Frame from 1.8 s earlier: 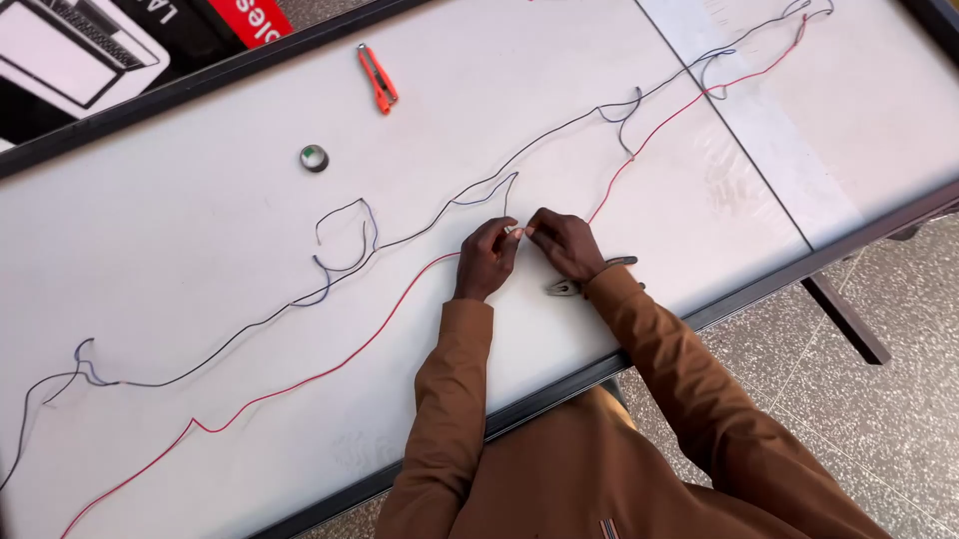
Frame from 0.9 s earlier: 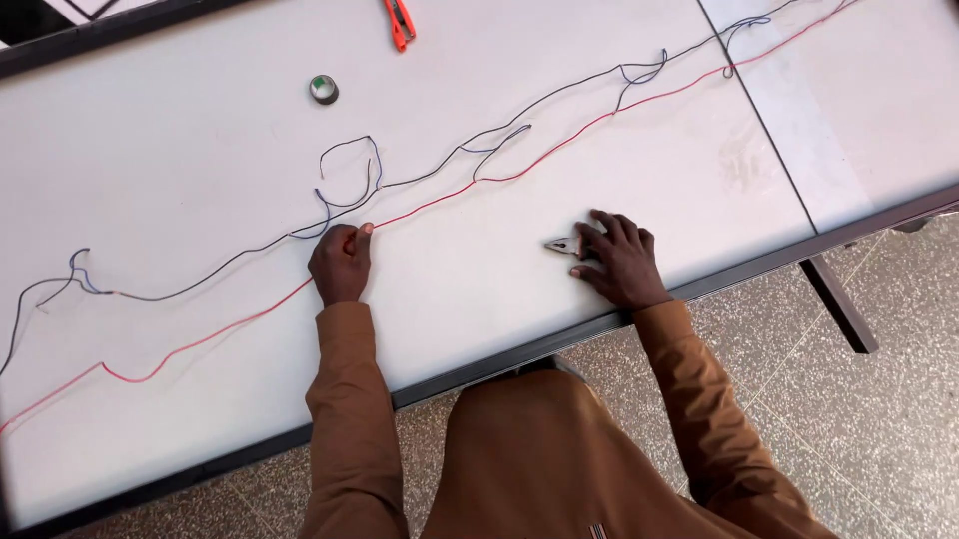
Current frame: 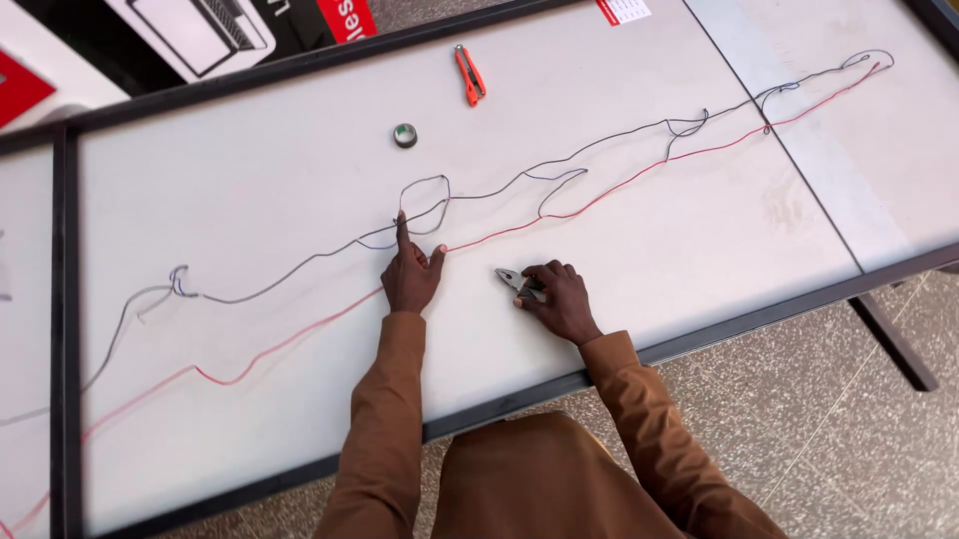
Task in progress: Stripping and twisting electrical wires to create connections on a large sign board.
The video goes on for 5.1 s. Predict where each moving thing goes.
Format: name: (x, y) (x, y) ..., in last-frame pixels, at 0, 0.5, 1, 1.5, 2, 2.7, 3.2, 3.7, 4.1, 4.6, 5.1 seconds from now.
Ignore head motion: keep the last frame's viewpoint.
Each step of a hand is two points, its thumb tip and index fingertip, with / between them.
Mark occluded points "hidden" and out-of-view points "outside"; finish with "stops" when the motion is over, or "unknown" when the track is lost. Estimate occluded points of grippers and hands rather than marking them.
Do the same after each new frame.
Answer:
pliers with black and orange handles: (527, 286) (505, 274) (501, 273) (518, 267) (477, 263) (475, 239) (470, 221) (466, 221) (481, 238) (460, 246) (453, 240)
long red wire: (454, 249) (431, 230) (452, 253) (449, 241) (429, 225) (448, 233) (453, 223) (453, 222) (453, 218) (453, 214) (439, 218)
long black wire with blue branch leads: (450, 199) (436, 167) (445, 212) (438, 179) (427, 160) (442, 183) stops
left hand: (438, 251)/(398, 214) (427, 206)/(394, 180) (446, 231)/(452, 242) (438, 225)/(420, 197) (420, 195)/(401, 181) (440, 214)/(450, 220) (449, 212)/(454, 225) (451, 216)/(455, 224) (447, 216)/(450, 219) (445, 219)/(449, 215) (433, 221)/(433, 217)
right hand: (520, 302)/(524, 274) (496, 287)/(505, 261) (490, 285)/(502, 259) (517, 261)/(510, 252) (467, 273)/(465, 250) (475, 232)/(466, 230) (460, 212)/(463, 220) (455, 209)/(459, 222) (469, 241)/(470, 231) (448, 261)/(452, 236) (441, 256)/(444, 233)

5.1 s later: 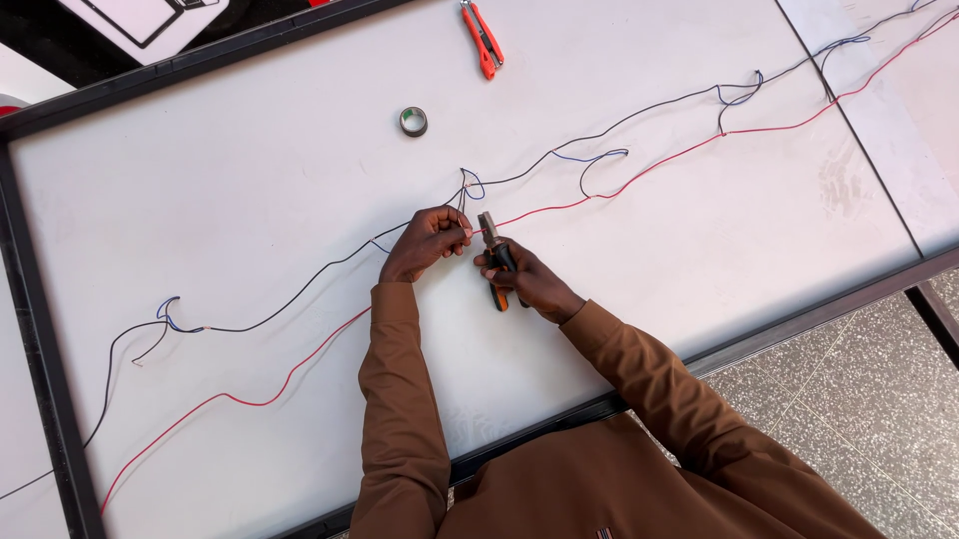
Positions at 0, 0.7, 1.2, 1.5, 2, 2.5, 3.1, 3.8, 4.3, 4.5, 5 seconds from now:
pliers with black and orange handles: (498, 256) (504, 257) (503, 274) (511, 266) (518, 266) (524, 267) (550, 300) (547, 319) stops
long red wire: (478, 231) (471, 245) (479, 252) (474, 241) (493, 253) (504, 256) (503, 261) (477, 228) (485, 217) (498, 213) (507, 211)
long black wire with blue branch leads: (479, 184) (479, 212) (482, 218) (482, 218) (482, 218) (482, 218) (482, 218) (476, 189) (485, 195) (494, 198) (495, 199)
left hand: (472, 234)/(471, 229) (446, 237)/(442, 245) (444, 242)/(449, 226) (456, 229)/(466, 230) (454, 234)/(464, 231) (515, 262)/(512, 254) (497, 266)/(502, 270) (470, 234)/(472, 230) (469, 223)/(477, 222) (484, 221)/(493, 220) (493, 217)/(502, 215)
right hand: (486, 275)/(483, 244) (496, 270)/(488, 252) (494, 295)/(486, 254) (498, 278)/(489, 268) (500, 279)/(498, 262) (526, 287)/(510, 262) (506, 292)/(492, 265) (472, 224)/(457, 176) (488, 228)/(478, 218) (516, 216)/(509, 210) (523, 222)/(519, 218)

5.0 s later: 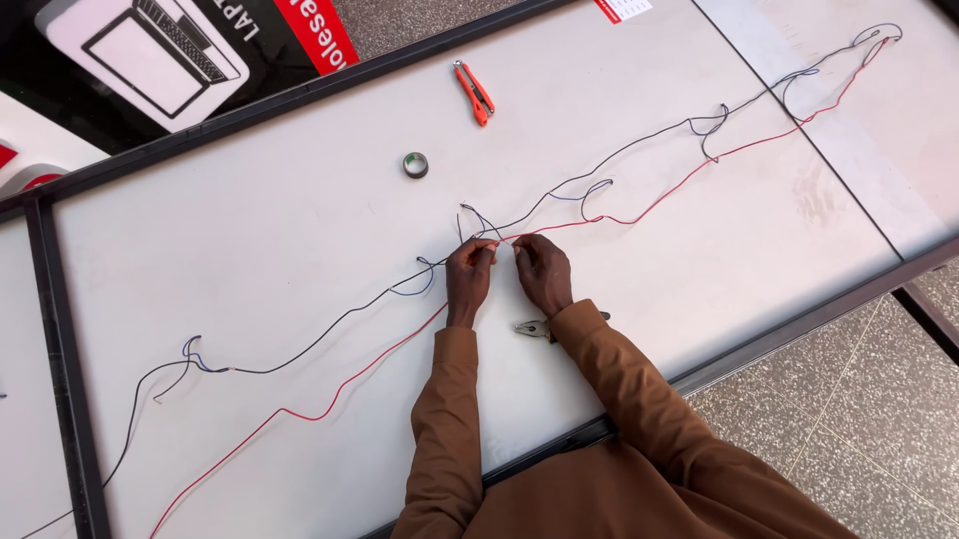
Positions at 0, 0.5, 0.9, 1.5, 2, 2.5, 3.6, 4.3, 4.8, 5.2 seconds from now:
right hand: (519, 248)/(515, 246) (510, 247)/(508, 247) (514, 250)/(511, 249) (504, 235)/(500, 234) (499, 241)/(507, 246) (501, 243)/(502, 248) (504, 253)/(499, 246) (503, 235)/(501, 243) (509, 233)/(502, 230) (504, 254)/(503, 248)

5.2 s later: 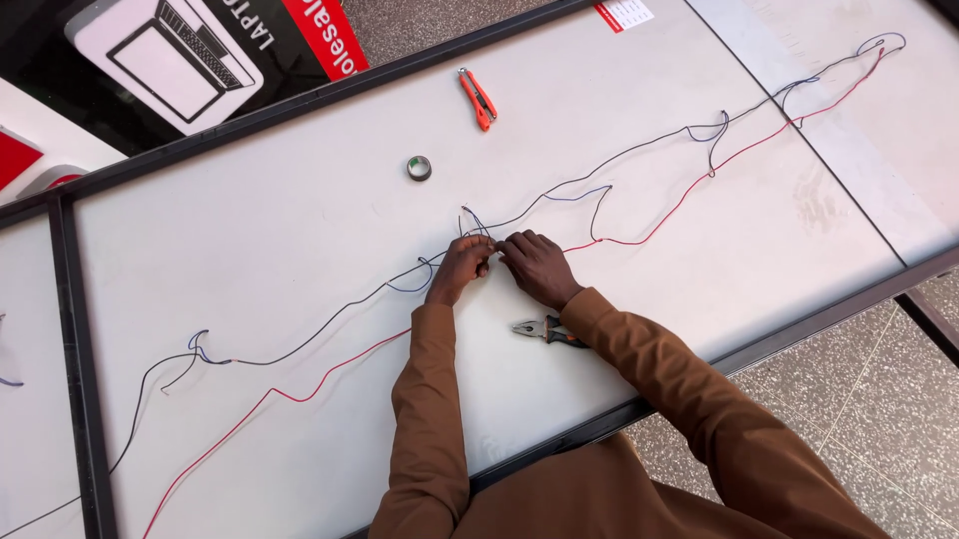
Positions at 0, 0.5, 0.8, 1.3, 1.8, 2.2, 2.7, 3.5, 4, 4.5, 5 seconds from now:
right hand: (503, 257)/(501, 250) (499, 234)/(500, 240) (510, 250)/(500, 223) (501, 241)/(502, 238) (502, 232)/(499, 224) (497, 250)/(498, 237) (508, 254)/(498, 248) (499, 249)/(499, 240) (503, 217)/(508, 225) (500, 247)/(499, 246) (496, 244)/(499, 240)

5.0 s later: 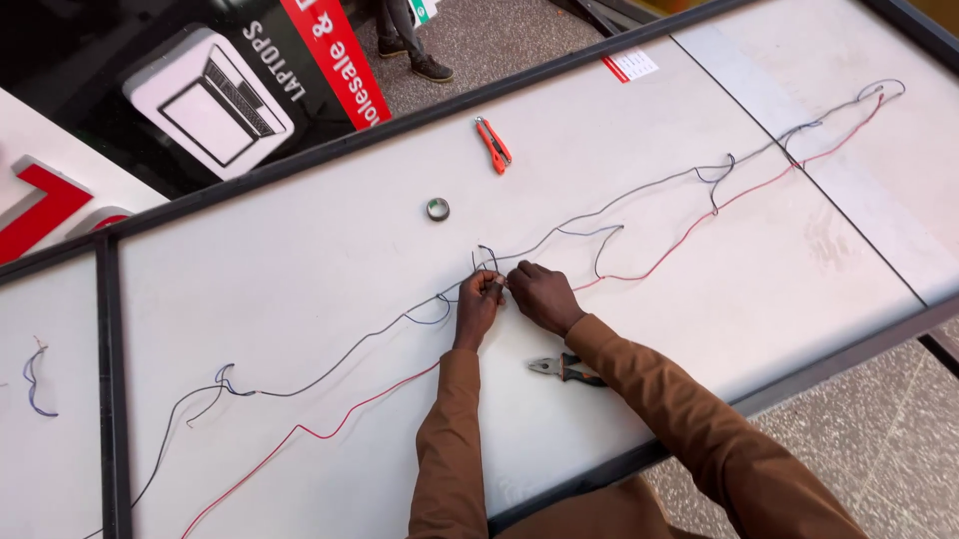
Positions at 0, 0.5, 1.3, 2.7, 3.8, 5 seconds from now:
long red wire: (503, 280) (507, 280) (509, 280) (508, 280) (507, 281) (483, 297)
long black wire with blue branch leads: (496, 259) (516, 250) (513, 260) (517, 255) (518, 260) (466, 308)
left hand: (502, 276)/(508, 282) (502, 277)/(507, 283) (502, 277)/(509, 281) (502, 278)/(507, 278) (503, 278)/(511, 280) (435, 320)/(432, 321)
right hand: (511, 286)/(514, 282) (511, 281)/(517, 272) (517, 286)/(516, 280) (511, 278)/(514, 289) (512, 282)/(514, 285) (545, 299)/(531, 279)

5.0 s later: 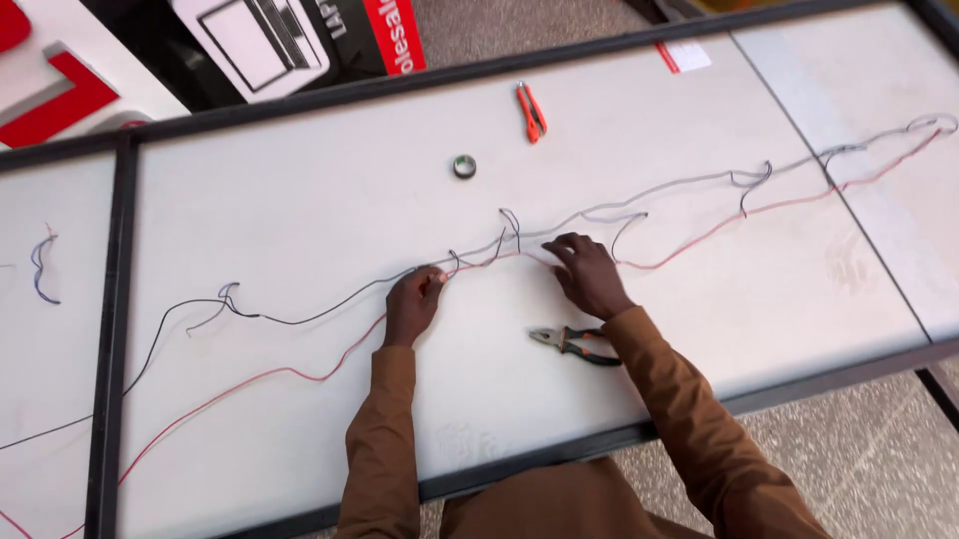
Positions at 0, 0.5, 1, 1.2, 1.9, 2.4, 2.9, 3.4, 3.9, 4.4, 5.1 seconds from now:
pliers with black and orange handles: (571, 343) (559, 334) (556, 330) (541, 337) (505, 342) stops
long red wire: (494, 259) (504, 260) (466, 269) (465, 280) (460, 269) (453, 287) (441, 284) (443, 278) (461, 306) (455, 299) (416, 312)
long black wire with blue branch leads: (517, 235) (517, 235) (517, 235) (517, 235) (517, 235) (472, 246) (460, 267) (454, 251) (492, 272) (501, 248) (442, 257)
left hand: (443, 274)/(440, 275) (472, 283)/(475, 276) (412, 315)/(415, 311) (429, 325)/(433, 317) (434, 306)/(437, 295) (424, 312)/(429, 309) (417, 302)/(422, 292) (415, 295)/(401, 263) (429, 330)/(433, 331) (422, 323)/(431, 313) (384, 334)/(388, 331)
right hand: (556, 271)/(546, 249) (561, 356)/(558, 322) (556, 349)/(557, 321) (549, 352)/(549, 319) (455, 299)/(456, 273) (451, 289)/(442, 267) (441, 300)/(446, 298) (459, 325)/(461, 324) (468, 341)/(459, 331) (464, 351)/(450, 334) (401, 349)/(391, 342)

